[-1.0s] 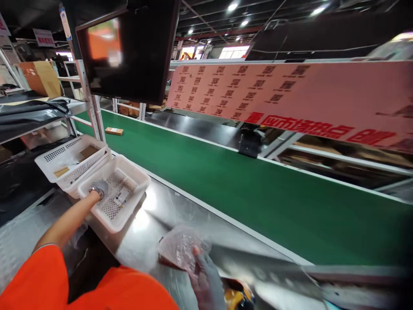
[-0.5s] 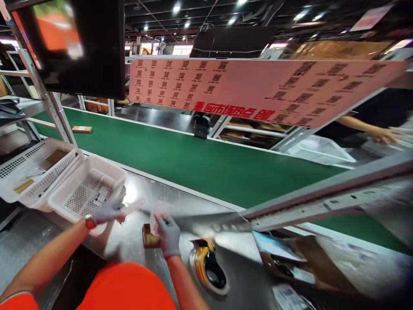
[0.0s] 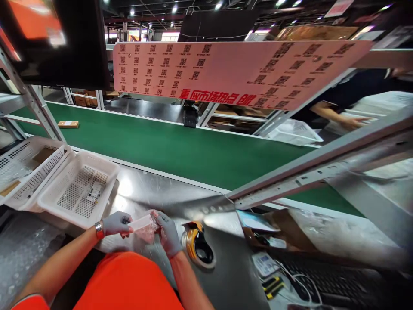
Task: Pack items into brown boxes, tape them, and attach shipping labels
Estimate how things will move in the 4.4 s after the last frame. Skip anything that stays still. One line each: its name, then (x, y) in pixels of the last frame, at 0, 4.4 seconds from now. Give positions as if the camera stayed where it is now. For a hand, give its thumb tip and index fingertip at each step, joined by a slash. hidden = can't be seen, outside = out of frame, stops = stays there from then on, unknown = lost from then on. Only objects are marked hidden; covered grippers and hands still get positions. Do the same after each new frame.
left hand: (135, 233)/(131, 229) (134, 220)/(132, 226)
right hand: (152, 211)/(150, 219) (150, 241)/(149, 228)

